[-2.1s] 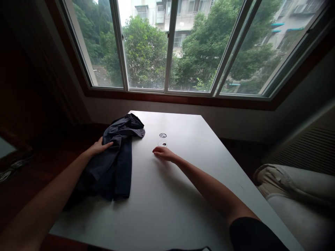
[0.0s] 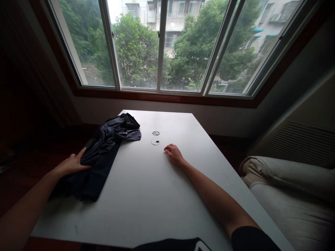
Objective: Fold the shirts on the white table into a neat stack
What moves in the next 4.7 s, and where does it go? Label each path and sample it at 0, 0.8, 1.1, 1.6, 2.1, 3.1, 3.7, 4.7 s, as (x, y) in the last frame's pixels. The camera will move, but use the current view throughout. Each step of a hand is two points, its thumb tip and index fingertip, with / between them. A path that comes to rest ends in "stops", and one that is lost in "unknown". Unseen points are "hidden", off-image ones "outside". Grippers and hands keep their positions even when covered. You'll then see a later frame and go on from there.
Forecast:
dark navy garment: (95, 178) (110, 178) (110, 178) (106, 163) (99, 174) stops
left hand: (90, 163)/(84, 149) (95, 170)/(96, 151) (104, 167)/(105, 151) (114, 175)/(106, 180) (156, 151)/(155, 148) (152, 161)/(151, 150) (156, 164)/(156, 152) (153, 161)/(155, 152)
right hand: (166, 150)/(165, 151) (166, 150)/(164, 151) (166, 150)/(164, 151) (166, 151)/(165, 151) (165, 152)/(164, 152) (162, 164)/(161, 154) (162, 163)/(161, 154) unknown

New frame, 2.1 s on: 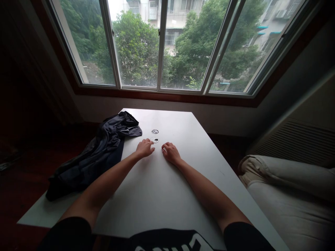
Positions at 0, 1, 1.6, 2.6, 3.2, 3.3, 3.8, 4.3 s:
left hand: (154, 149)/(153, 146) (150, 159)/(149, 149) (153, 162)/(154, 150) (151, 159)/(153, 150) unknown
right hand: (163, 150)/(162, 150) (160, 162)/(159, 152) (160, 161)/(159, 152) unknown

